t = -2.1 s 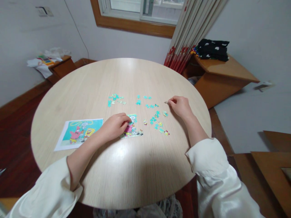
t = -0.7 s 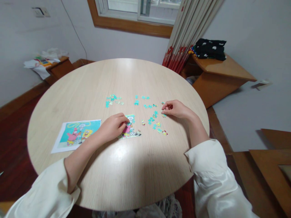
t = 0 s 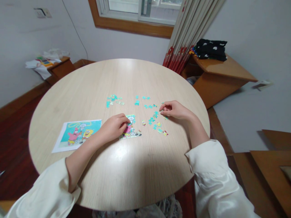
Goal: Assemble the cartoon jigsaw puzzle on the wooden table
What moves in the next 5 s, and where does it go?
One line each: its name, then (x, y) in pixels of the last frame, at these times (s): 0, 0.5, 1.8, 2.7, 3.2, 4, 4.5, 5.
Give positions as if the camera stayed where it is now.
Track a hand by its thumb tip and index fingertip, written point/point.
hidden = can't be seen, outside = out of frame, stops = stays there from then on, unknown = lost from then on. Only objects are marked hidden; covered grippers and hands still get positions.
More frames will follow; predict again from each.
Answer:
left hand: (125, 123)/(130, 125) (125, 123)/(130, 125) (124, 120)/(129, 121) (123, 118)/(128, 118) (123, 118)/(128, 118) (123, 118)/(128, 118) (122, 116)/(127, 117) (122, 116)/(127, 117)
right hand: (160, 114)/(160, 113) (154, 115)/(155, 116) (154, 117)/(155, 118) (154, 122)/(150, 119) (154, 121)/(151, 119) (153, 119)/(149, 118) (152, 118)/(151, 119) (151, 109)/(152, 113)

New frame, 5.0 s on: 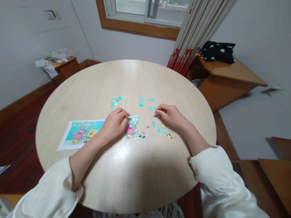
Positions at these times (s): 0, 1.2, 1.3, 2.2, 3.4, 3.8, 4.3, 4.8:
turquoise puzzle piece with dark markings: (156, 113) (147, 118) (143, 121) (138, 126) (157, 114) hidden hidden hidden
left hand: (125, 117)/(130, 119) (126, 118)/(131, 119) (127, 119)/(131, 120) (131, 126)/(130, 127) stops
right hand: (155, 111)/(156, 115) (146, 119)/(148, 119) (143, 122)/(144, 122) (137, 129)/(137, 129) (155, 112)/(154, 111) (153, 115)/(151, 117) (150, 115)/(147, 115) (150, 115)/(146, 114)

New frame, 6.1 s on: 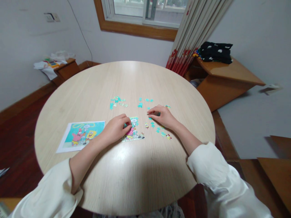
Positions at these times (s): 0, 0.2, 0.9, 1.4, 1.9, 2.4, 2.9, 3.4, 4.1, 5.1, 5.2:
turquoise puzzle piece: (140, 105) (140, 105) (141, 107) (140, 108) (141, 112) (140, 123) (136, 126) (136, 126) (163, 103) (161, 104) (161, 104)
right hand: (149, 115)/(146, 115) (146, 109)/(143, 109) (141, 108)/(139, 108) (141, 110)/(139, 109) (142, 111)/(138, 113) (137, 123)/(141, 121) (136, 126)/(139, 126) (136, 125)/(140, 124) (163, 101)/(164, 101) (167, 106)/(168, 106) (166, 108)/(167, 106)

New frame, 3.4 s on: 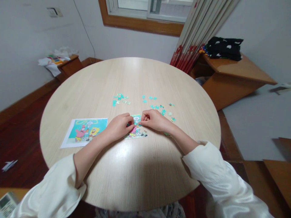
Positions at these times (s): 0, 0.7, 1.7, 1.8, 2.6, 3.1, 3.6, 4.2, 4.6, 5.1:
turquoise puzzle piece: (139, 124) (167, 101) (164, 102) stops
left hand: (133, 125)/(132, 127) (134, 124)/(132, 127) (133, 123)/(132, 127) (133, 123)/(132, 127) (128, 116)/(130, 118) (127, 121)/(135, 123) (130, 131)/(143, 134) (133, 129)/(141, 132) (132, 127)/(140, 130) (125, 119)/(132, 122)
right hand: (139, 123)/(143, 122) (167, 100)/(167, 99) (171, 105)/(172, 104) (170, 106)/(171, 104) (170, 107)/(171, 106) (169, 107)/(171, 106) (169, 107)/(171, 106) (170, 107)/(171, 106) (169, 107)/(171, 106) (171, 123)/(172, 119)

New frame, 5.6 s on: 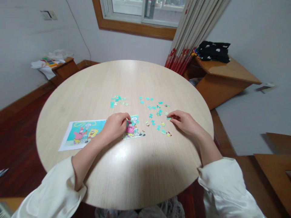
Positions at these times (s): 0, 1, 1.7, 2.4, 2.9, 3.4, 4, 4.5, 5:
teal and green puzzle piece: (169, 118) (168, 119) (137, 125) (137, 124) (137, 124) hidden hidden hidden hidden
left hand: (124, 120)/(130, 123) (124, 120)/(130, 123) (131, 126)/(131, 128) (132, 127)/(131, 130) (132, 127)/(131, 131) (127, 123)/(135, 125) (130, 126)/(138, 127) stops
right hand: (169, 119)/(167, 119) (168, 119)/(168, 120) (139, 123)/(137, 126) (140, 122)/(137, 125) (140, 122)/(139, 125) (149, 110)/(152, 111) (150, 113)/(151, 113) (149, 128)/(146, 123) (149, 127)/(146, 123)

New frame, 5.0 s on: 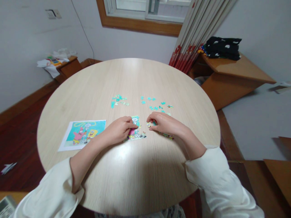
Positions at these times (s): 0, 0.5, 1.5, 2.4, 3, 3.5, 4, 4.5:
yellow cartoon puzzle piece: (149, 125) (149, 125) (143, 125) stops
right hand: (150, 128)/(147, 124) (150, 127)/(148, 124) (144, 128)/(144, 126) (144, 128)/(143, 125) (143, 127)/(143, 125) (142, 126)/(141, 128) (159, 113)/(158, 116) (162, 118)/(162, 121)

